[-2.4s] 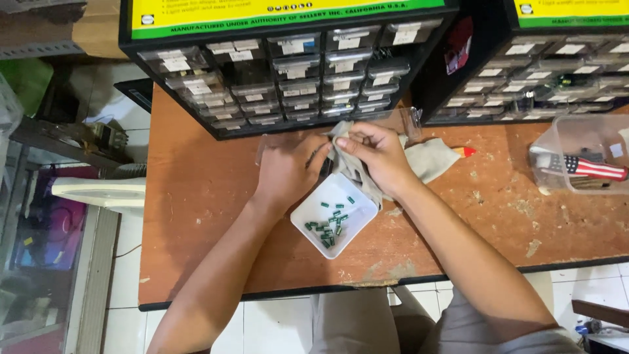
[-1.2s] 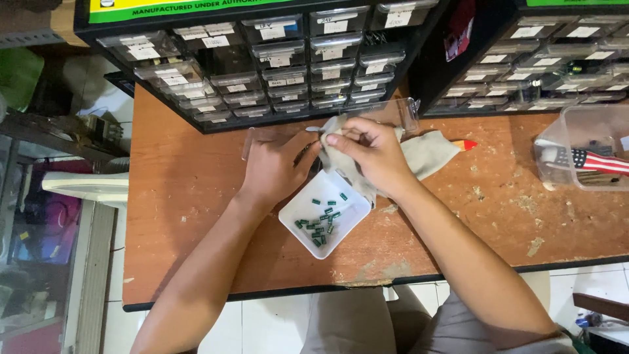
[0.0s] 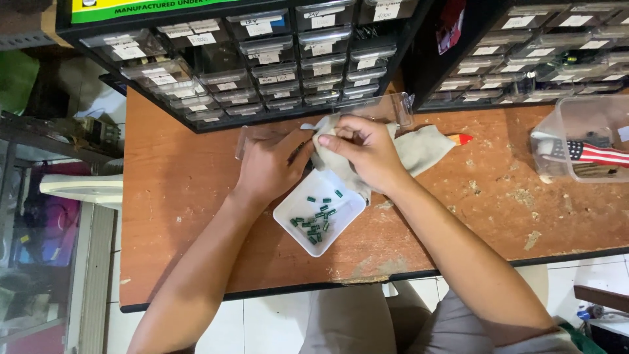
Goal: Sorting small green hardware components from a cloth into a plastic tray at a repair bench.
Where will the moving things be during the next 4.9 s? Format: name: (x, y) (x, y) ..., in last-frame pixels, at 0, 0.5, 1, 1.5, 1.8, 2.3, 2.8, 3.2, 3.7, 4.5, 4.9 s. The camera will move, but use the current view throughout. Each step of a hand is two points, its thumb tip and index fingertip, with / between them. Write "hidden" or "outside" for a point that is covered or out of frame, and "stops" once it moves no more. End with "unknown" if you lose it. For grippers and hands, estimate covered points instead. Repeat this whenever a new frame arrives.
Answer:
left hand: (312, 140)/(310, 139) (311, 139)/(311, 137) (314, 141)/(312, 140) (312, 141)/(312, 137) (312, 140)/(315, 137) (312, 144)/(313, 141) (324, 144)/(321, 140) (311, 146)/(315, 139) (312, 144)/(312, 137) (315, 144)/(307, 138) (297, 138)/(290, 129)
right hand: (318, 142)/(330, 136) (330, 128)/(338, 129) (322, 134)/(332, 138) (325, 134)/(333, 138) (325, 130)/(325, 135) (321, 149)/(320, 143) (326, 156)/(340, 158) (324, 146)/(325, 133) (331, 143)/(330, 128) (332, 141)/(327, 128) (332, 129)/(333, 122)

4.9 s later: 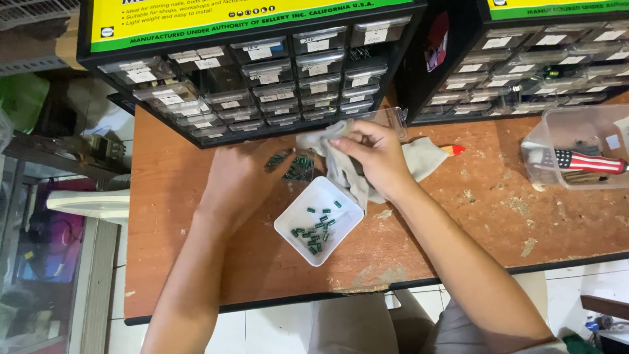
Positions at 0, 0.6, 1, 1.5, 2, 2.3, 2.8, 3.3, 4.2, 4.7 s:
left hand: (296, 150)/(289, 142) (288, 165)/(307, 150) (292, 161)/(308, 137) (310, 169)/(313, 136) (313, 150)/(312, 145) (311, 151)/(312, 145) (309, 153)/(312, 147) (313, 155)/(313, 149) (311, 155)/(314, 150) (317, 160)/(317, 159)
right hand: (329, 141)/(330, 134) (326, 139)/(328, 133) (314, 149)/(318, 147) (313, 159)/(314, 159) (324, 141)/(324, 137) (323, 143)/(323, 139) (324, 140)/(332, 145) (319, 155)/(324, 156) (332, 143)/(328, 138) (322, 149)/(331, 159)

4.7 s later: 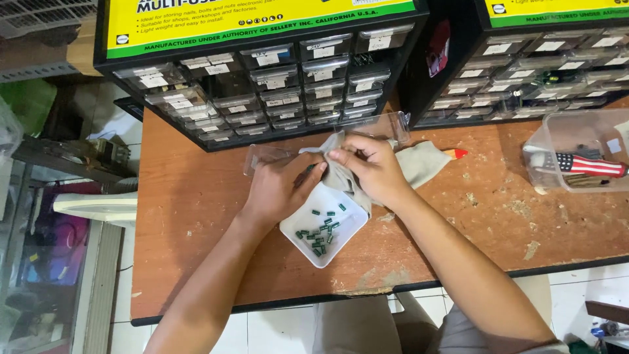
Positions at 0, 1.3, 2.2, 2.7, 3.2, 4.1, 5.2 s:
left hand: (321, 164)/(322, 163) (315, 160)/(316, 157) (317, 157)/(316, 148) (313, 160)/(321, 151) (296, 156)/(301, 143) (281, 164)/(306, 142) (318, 155)/(320, 152)
right hand: (326, 153)/(335, 163) (325, 162)/(329, 168) (327, 153)/(323, 153) (318, 157)/(323, 153) (368, 120)/(370, 117) (340, 150)/(340, 142) (329, 150)/(326, 146)

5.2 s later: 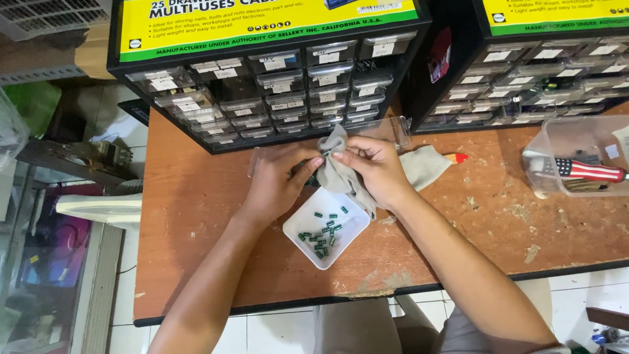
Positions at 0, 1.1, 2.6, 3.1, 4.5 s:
grey cloth: (370, 171) (373, 171) (376, 171) (376, 171) (358, 132)
small green capacitor: (325, 154) (324, 157) hidden hidden (319, 73)
left hand: (321, 158)/(322, 155) (322, 160)/(325, 155) (322, 163)/(322, 160) (325, 164)/(323, 166) (308, 81)/(313, 78)
right hand: (332, 154)/(329, 149) (327, 152)/(330, 156) (326, 159)/(334, 160) (326, 157)/(331, 154) (338, 79)/(338, 61)

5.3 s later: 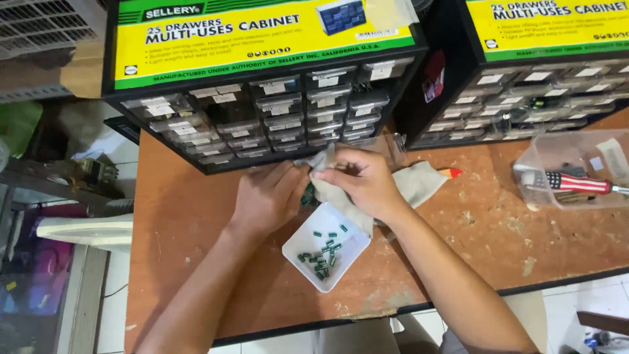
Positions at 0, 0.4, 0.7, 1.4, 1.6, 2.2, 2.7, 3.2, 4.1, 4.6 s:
small green capacitor: hidden hidden hidden (317, 174) hidden hidden hidden hidden hidden (301, 171)
left hand: (306, 172)/(300, 181) (306, 176)/(305, 183) (311, 176)/(313, 182) (313, 175)/(300, 182) (313, 177)/(302, 188) (310, 176)/(311, 174) (308, 177)/(312, 173) (310, 177)/(315, 163) (284, 190)/(281, 154) (301, 182)/(300, 156)
right hand: (311, 175)/(319, 175) (306, 180)/(328, 180) (319, 174)/(321, 174) (324, 174)/(321, 167) (314, 184)/(312, 173) (309, 181)/(313, 183) (316, 175)/(331, 182) (311, 177)/(322, 185) (307, 185)/(314, 186) (305, 192)/(308, 193)

